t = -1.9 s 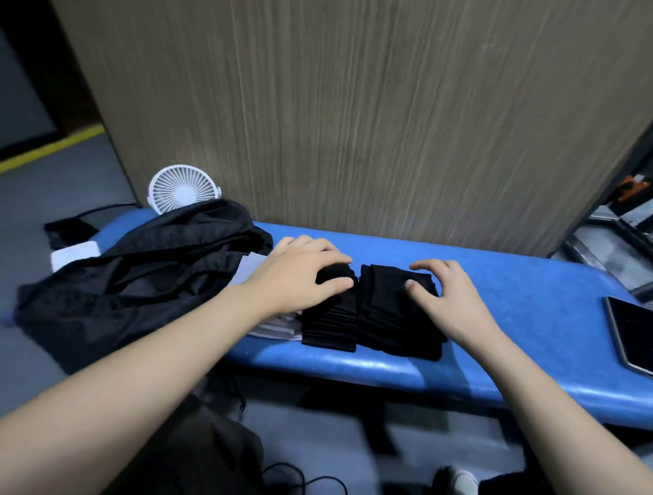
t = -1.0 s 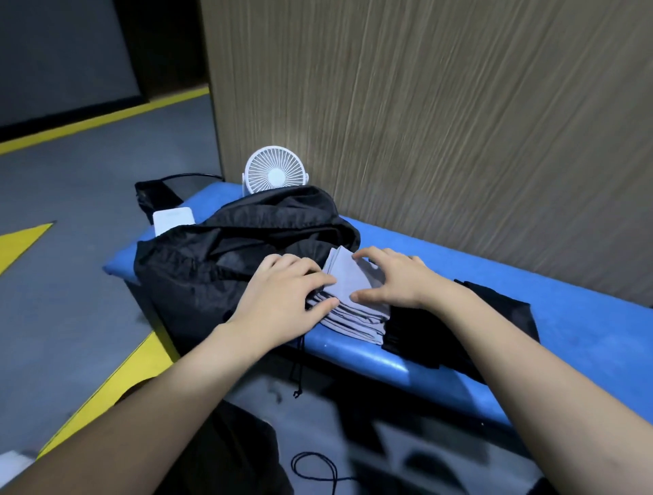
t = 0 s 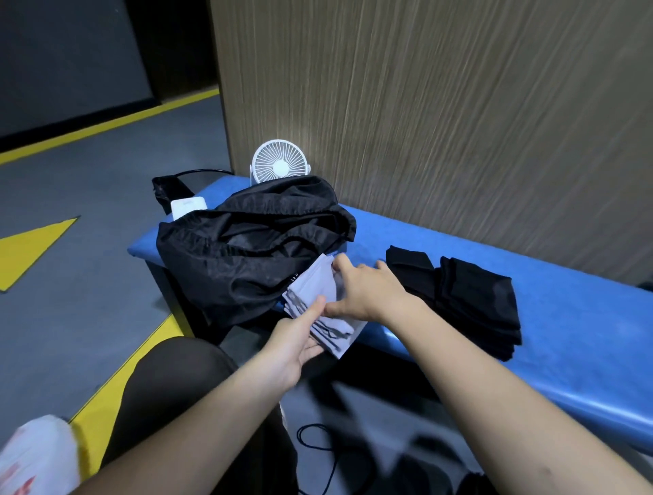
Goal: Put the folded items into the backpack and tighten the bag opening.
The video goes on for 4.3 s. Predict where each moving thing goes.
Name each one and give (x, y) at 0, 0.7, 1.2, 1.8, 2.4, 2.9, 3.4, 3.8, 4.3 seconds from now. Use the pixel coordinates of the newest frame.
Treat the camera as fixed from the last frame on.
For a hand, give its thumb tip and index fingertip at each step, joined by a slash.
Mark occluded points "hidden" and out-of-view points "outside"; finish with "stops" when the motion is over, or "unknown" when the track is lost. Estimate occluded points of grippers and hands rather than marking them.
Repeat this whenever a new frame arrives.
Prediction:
folded light gray cloth stack: (322, 304) (323, 240) (256, 190) (263, 224) (268, 247) (270, 244) (265, 248) (283, 253) (284, 256)
black drawstring bag: (250, 245) (250, 245) (250, 245) (250, 245) (243, 263) (284, 273) stops
left hand: (324, 298)/(330, 310) (307, 235)/(308, 221) (243, 185)/(220, 143) (248, 226)/(241, 180) (252, 243)/(268, 213) (256, 234)/(259, 195) (253, 258)/(264, 225) (272, 253)/(287, 230) (280, 258)/(279, 225)
right hand: (317, 305)/(340, 271) (335, 232)/(332, 220) (265, 190)/(280, 164) (268, 230)/(285, 198) (278, 185)/(280, 175) (276, 211)/(279, 179) (262, 263)/(266, 226) (271, 262)/(290, 232) (285, 255)/(283, 223)

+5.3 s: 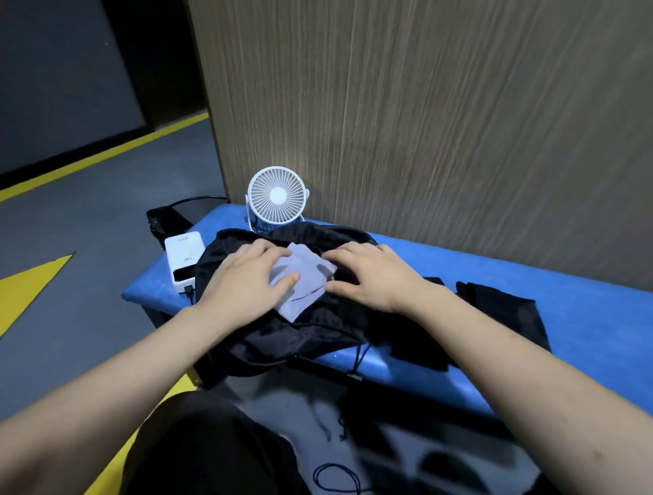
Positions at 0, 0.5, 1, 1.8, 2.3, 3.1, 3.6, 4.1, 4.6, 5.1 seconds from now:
folded light gray cloth stack: (302, 281) (296, 293) stops
narrow folded black cloth stack: (420, 337) (420, 337) (420, 337) (410, 342) (401, 370) (410, 350) (320, 283) (285, 266) (279, 269) (273, 267)
left hand: (296, 272)/(292, 250) (439, 324)/(427, 293) (425, 317)/(410, 291) (395, 360)/(399, 388) (400, 364)/(403, 373) (386, 348)/(389, 334) (321, 262)/(302, 256) (289, 254)/(261, 241) (274, 264)/(255, 242) (268, 262)/(259, 242)
right hand: (325, 282)/(322, 251) (447, 320)/(441, 277) (421, 296)/(411, 260) (397, 321)/(396, 292) (393, 345)/(399, 306) (424, 329)/(401, 330) (328, 258)/(323, 268) (284, 245)/(298, 241) (269, 247)/(291, 243) (267, 249)/(298, 246)

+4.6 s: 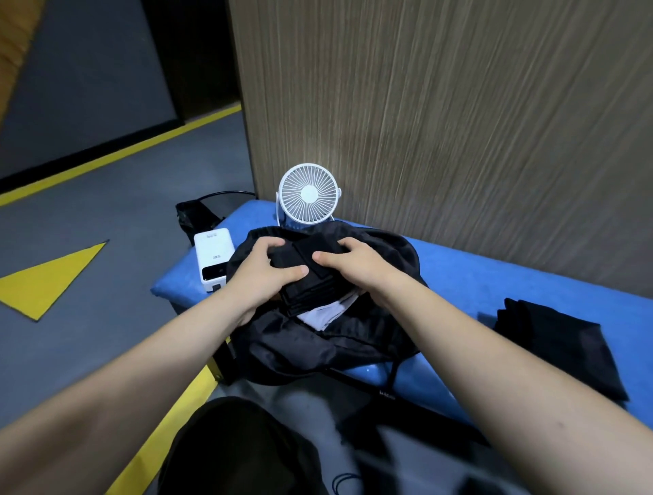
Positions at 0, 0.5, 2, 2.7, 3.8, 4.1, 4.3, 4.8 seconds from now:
narrow folded black cloth stack: (311, 274) (305, 271) (344, 262) (344, 262) (344, 262) hidden hidden hidden
wide folded black cloth stack: (559, 345) (559, 345) (559, 345) (564, 368) (509, 336) (398, 270) (387, 262) (384, 274)
left hand: (307, 268)/(287, 243) (301, 266)/(291, 243) (527, 333)/(527, 296) (559, 343)/(553, 313) (504, 323)/(502, 265) (392, 267)/(386, 219) (383, 267)/(376, 223) (386, 273)/(380, 238)
right hand: (302, 250)/(323, 246) (301, 253)/(331, 250) (581, 349)/(574, 305) (569, 379)/(563, 326) (514, 358)/(516, 289) (403, 295)/(399, 231) (396, 289)/(389, 233) (378, 295)/(380, 238)

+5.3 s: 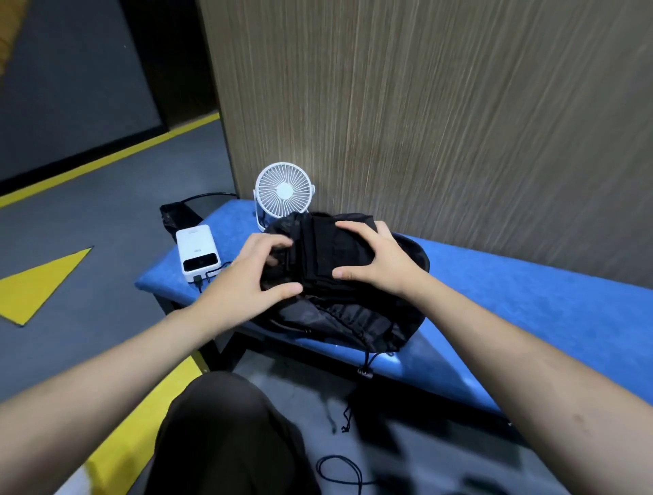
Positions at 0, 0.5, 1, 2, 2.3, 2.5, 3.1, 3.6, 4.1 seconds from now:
wide folded black cloth stack: (340, 255) (334, 252) (331, 252) (359, 240) (363, 239) (363, 239) hidden hidden hidden
black drawstring bag: (337, 298) (337, 298) (333, 298) (312, 267) (314, 268) (317, 271) (336, 274) (333, 257) (344, 261)
left hand: (299, 291)/(293, 253) (300, 327)/(311, 294) (301, 323)/(301, 315) (270, 221)/(261, 226) (280, 212)/(267, 219) (282, 217)/(266, 225) (271, 257)/(255, 246) (256, 187)/(238, 191) (255, 198)/(230, 194)
right hand: (332, 275)/(336, 223) (326, 271)/(332, 222) (323, 270)/(330, 222) (356, 257)/(350, 228) (370, 306)/(369, 271) (382, 290)/(383, 280) (427, 246)/(426, 249) (441, 228)/(453, 226) (478, 187)/(476, 199)

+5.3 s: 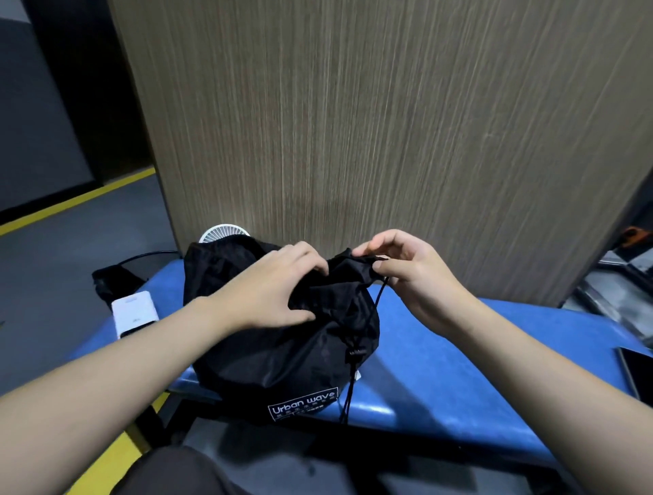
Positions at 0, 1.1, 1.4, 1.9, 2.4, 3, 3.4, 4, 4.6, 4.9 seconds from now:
black drawstring bag: (281, 329) (283, 333) (284, 334) (284, 339) (286, 336) (287, 339) (288, 339) (291, 345) (296, 351) (294, 349)
left hand: (315, 320)/(327, 275) (337, 282)/(338, 272) (342, 285)/(342, 274) (341, 290)/(353, 291) (322, 284)/(347, 283) (362, 303)/(347, 307) (326, 290)/(318, 296) (336, 299)/(316, 299) (351, 293)/(338, 297) (337, 288)/(335, 285)
right hand: (376, 271)/(369, 252) (370, 280)/(361, 266) (326, 312)/(342, 277) (346, 304)/(365, 287) (393, 306)/(384, 313) (377, 294)/(387, 311) (438, 288)/(456, 310) (479, 310)/(493, 328) (367, 312)/(367, 305) (339, 303)/(347, 296)

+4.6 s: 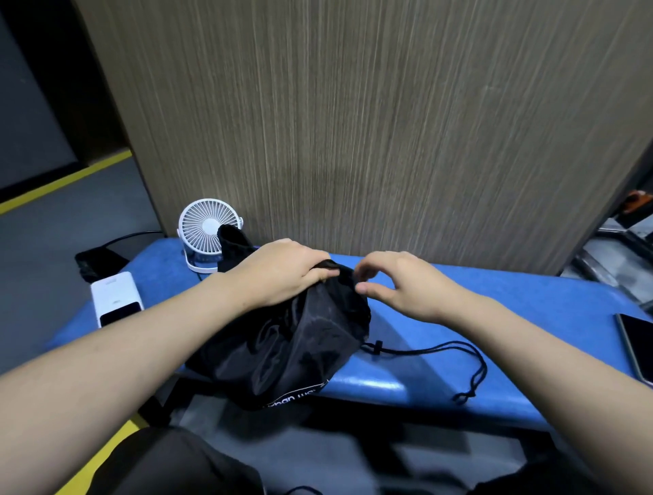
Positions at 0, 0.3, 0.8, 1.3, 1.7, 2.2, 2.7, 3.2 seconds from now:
black drawstring bag: (281, 329) (278, 327) (273, 326) (273, 325) (275, 327) (269, 335) (278, 321) (250, 316)
left hand: (337, 266)/(325, 271) (323, 261)/(321, 258) (314, 268)/(293, 272) (300, 264)/(281, 265) (302, 259)/(290, 262) (319, 245)/(328, 245) (247, 333)/(238, 267) (231, 321)/(213, 263)
right hand: (355, 285)/(356, 278) (324, 276)/(333, 268) (357, 264)/(362, 274) (427, 267)/(433, 279) (367, 289)/(369, 272) (256, 301)/(269, 261) (284, 312)/(308, 281) (257, 305)/(267, 280)

